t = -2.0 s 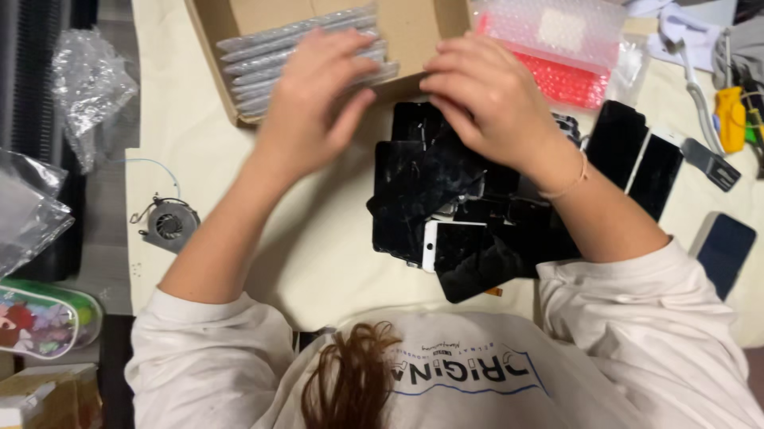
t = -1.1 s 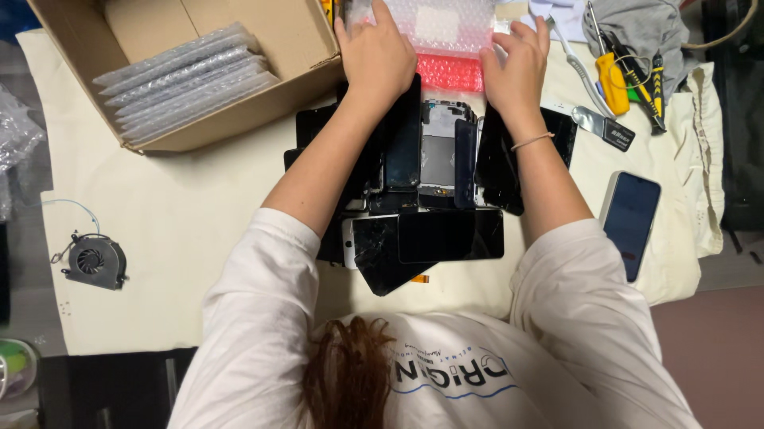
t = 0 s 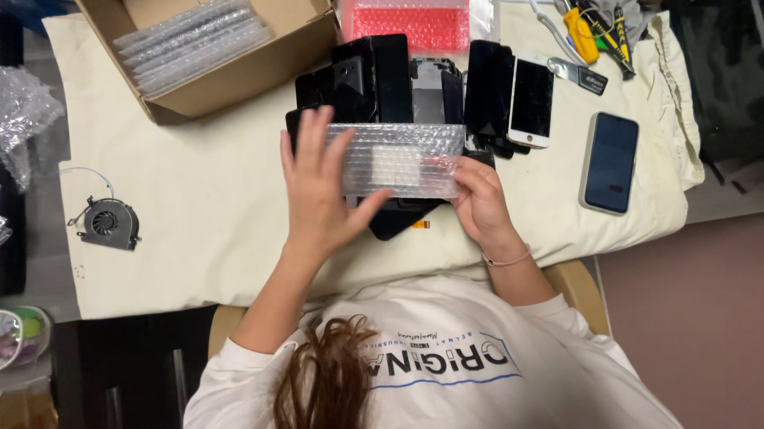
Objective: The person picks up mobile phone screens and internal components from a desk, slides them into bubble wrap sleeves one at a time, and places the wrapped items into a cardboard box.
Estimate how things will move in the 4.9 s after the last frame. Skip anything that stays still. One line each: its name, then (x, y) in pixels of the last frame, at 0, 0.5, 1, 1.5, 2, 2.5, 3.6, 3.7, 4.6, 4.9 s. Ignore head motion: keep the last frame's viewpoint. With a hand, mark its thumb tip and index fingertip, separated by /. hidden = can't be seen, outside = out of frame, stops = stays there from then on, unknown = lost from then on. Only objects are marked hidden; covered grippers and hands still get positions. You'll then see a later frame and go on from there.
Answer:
clear bubble wrap sleeve with white label: (394, 161) (381, 185) (337, 175) (362, 167) (385, 129) (392, 119) (398, 110) (398, 110) (411, 117) (406, 114)
black phone screen with internal frame: (449, 178) (449, 178) (449, 178) (449, 178) (454, 190) (464, 182) (534, 114) (534, 118) (524, 124) (531, 122)
left hand: (395, 185)/(354, 129) (372, 219)/(401, 147) (346, 207)/(346, 136) (359, 199)/(376, 125) (393, 176)/(399, 86) (412, 169)/(401, 84) (418, 172)/(416, 64) (418, 172)/(416, 61) (427, 178)/(433, 67) (424, 175)/(429, 63)
right hand: (452, 168)/(439, 161) (436, 217)/(429, 193) (460, 213)/(469, 151) (466, 213)/(466, 170) (485, 212)/(482, 182) (494, 188)/(488, 174) (574, 124)/(579, 117) (573, 123)/(572, 107) (543, 112)/(551, 98) (548, 109)/(559, 104)

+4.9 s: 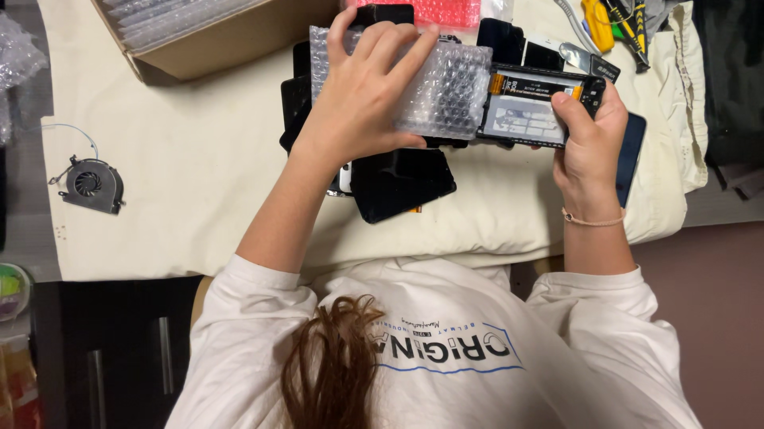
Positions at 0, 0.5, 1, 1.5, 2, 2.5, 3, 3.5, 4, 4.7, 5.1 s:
clear bubble wrap sleeve with white label: (406, 86) (422, 90) (412, 84) (420, 90) (424, 91) (426, 92) (451, 72) (458, 83) (463, 88) (462, 106) (450, 117)
black phone screen with internal frame: (537, 106) (520, 107) (491, 97) (465, 98) (455, 95) (451, 96) (457, 77) (460, 88) (462, 93) (462, 108) (451, 116)
left hand: (421, 154)/(434, 30) (435, 154)/(452, 39) (430, 148)/(439, 34) (434, 152)/(447, 39) (441, 147)/(454, 40) (444, 143)/(456, 42) (361, 42)/(363, 21) (383, 59)/(418, 65) (398, 67)/(424, 74) (405, 80)/(408, 68) (394, 85)/(410, 76)
right hand: (556, 92)/(568, 87) (543, 93)/(554, 75) (548, 98)/(535, 84) (521, 99)/(514, 85) (515, 100)/(516, 91) (508, 103)/(508, 91) (536, 94)/(523, 80) (541, 97)/(534, 84) (527, 103)/(537, 95) (545, 81)/(546, 78) (523, 157)/(509, 156)

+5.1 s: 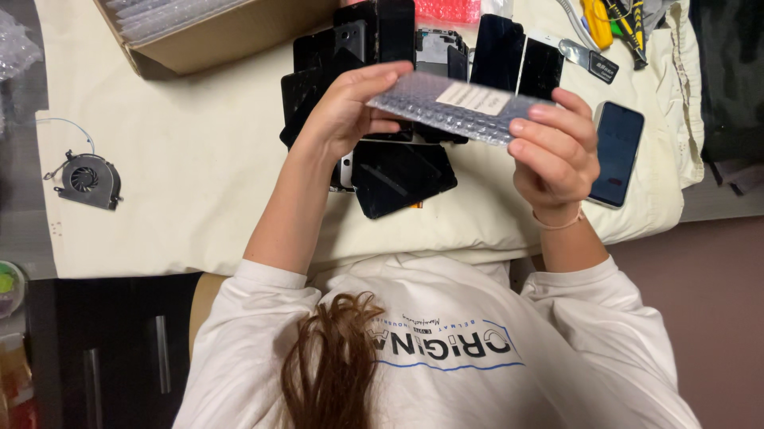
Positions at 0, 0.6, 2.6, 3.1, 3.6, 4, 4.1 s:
clear bubble wrap sleeve with white label: (456, 107) (458, 73) outside stops
black phone screen with internal frame: (456, 107) (456, 74) outside hidden hidden hidden hidden
left hand: (398, 77)/(413, 69) (385, 57)/(388, 32) outside outside outside outside outside
right hand: (529, 147)/(514, 147) (541, 56)/(550, 46) outside outside outside outside outside

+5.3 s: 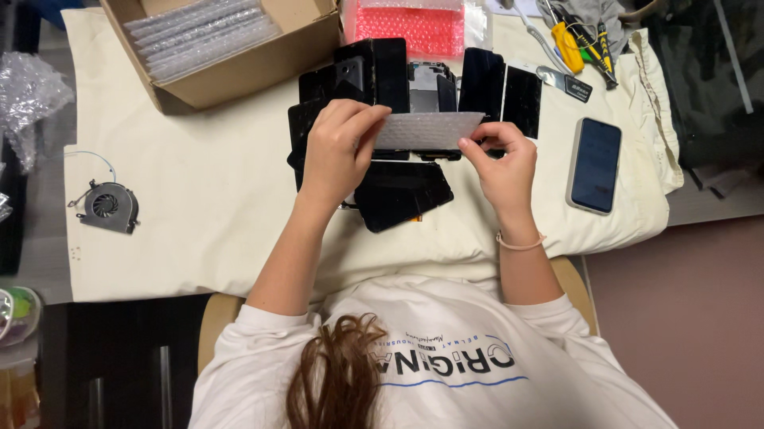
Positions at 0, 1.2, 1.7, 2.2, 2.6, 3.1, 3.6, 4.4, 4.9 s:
clear bubble wrap sleeve: (424, 131) (405, 167) (398, 156) (351, 116) (354, 100) (371, 80) (390, 97) (433, 139) (409, 107)
black phone screen with gray back and orange connector: (403, 195) (403, 195) (403, 195) (403, 195) (401, 202) (507, 117) (524, 73) (496, 87) (520, 71)
left hand: (376, 119)/(387, 111) (407, 182)/(410, 125) (402, 197)/(401, 115) (374, 157)/(342, 82) (381, 148)/(351, 62) (390, 129)/(371, 40) (397, 140)/(387, 55) (424, 184)/(443, 82) (410, 161)/(405, 50)
right hand: (459, 139)/(472, 135) (472, 176)/(436, 153) (477, 169)/(453, 147) (418, 196)/(448, 193) (438, 185)/(448, 182) (547, 128)/(565, 96) (554, 109)/(579, 104) (544, 103)/(544, 101) (559, 109)/(572, 84)

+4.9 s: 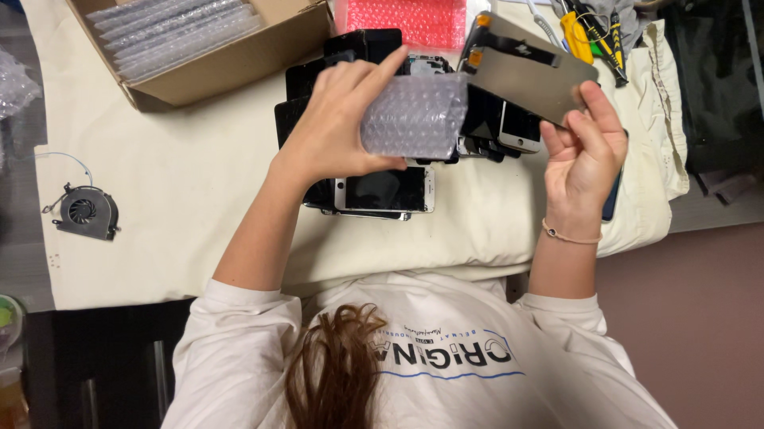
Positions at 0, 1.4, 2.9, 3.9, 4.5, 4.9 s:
clear bubble wrap sleeve: (406, 116) (395, 99) (411, 106) (430, 98) (436, 98) (443, 106)
black phone screen with gray back and orange connector: (529, 72) (467, 112) (431, 111) (425, 103) (428, 105) (431, 113)
left hand: (406, 172)/(403, 53) (415, 151)/(414, 50) (423, 152)/(432, 59) (362, 83)/(334, 35) (353, 88)/(383, 72) (359, 94)/(392, 84)
right hand: (568, 116)/(584, 88) (516, 132)/(534, 125) (495, 119)/(496, 110) (508, 116)/(501, 111) (515, 112)/(512, 113) (514, 114)/(512, 111)

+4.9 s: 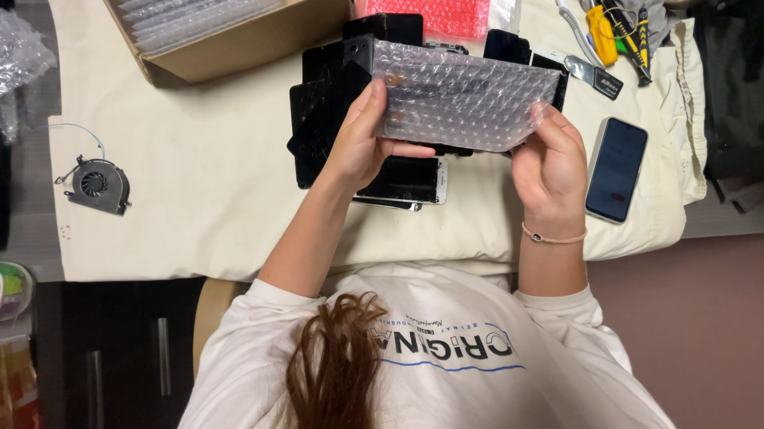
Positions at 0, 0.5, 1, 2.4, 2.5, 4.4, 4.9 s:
clear bubble wrap sleeve: (463, 97) (445, 95) (453, 90) (456, 100) (457, 101) outside outside
black phone screen with gray back and orange connector: (457, 100) (443, 99) (450, 95) (451, 103) (452, 103) outside outside
left hand: (379, 79)/(412, 71) (357, 77)/(392, 64) (370, 76)/(402, 69) (412, 165)/(387, 78) (402, 143)/(390, 99) unknown
right hand: (535, 108)/(533, 105) (517, 125)/(524, 142) (529, 116)/(530, 111) (561, 129)/(528, 125) (560, 120)/(533, 120) outside outside

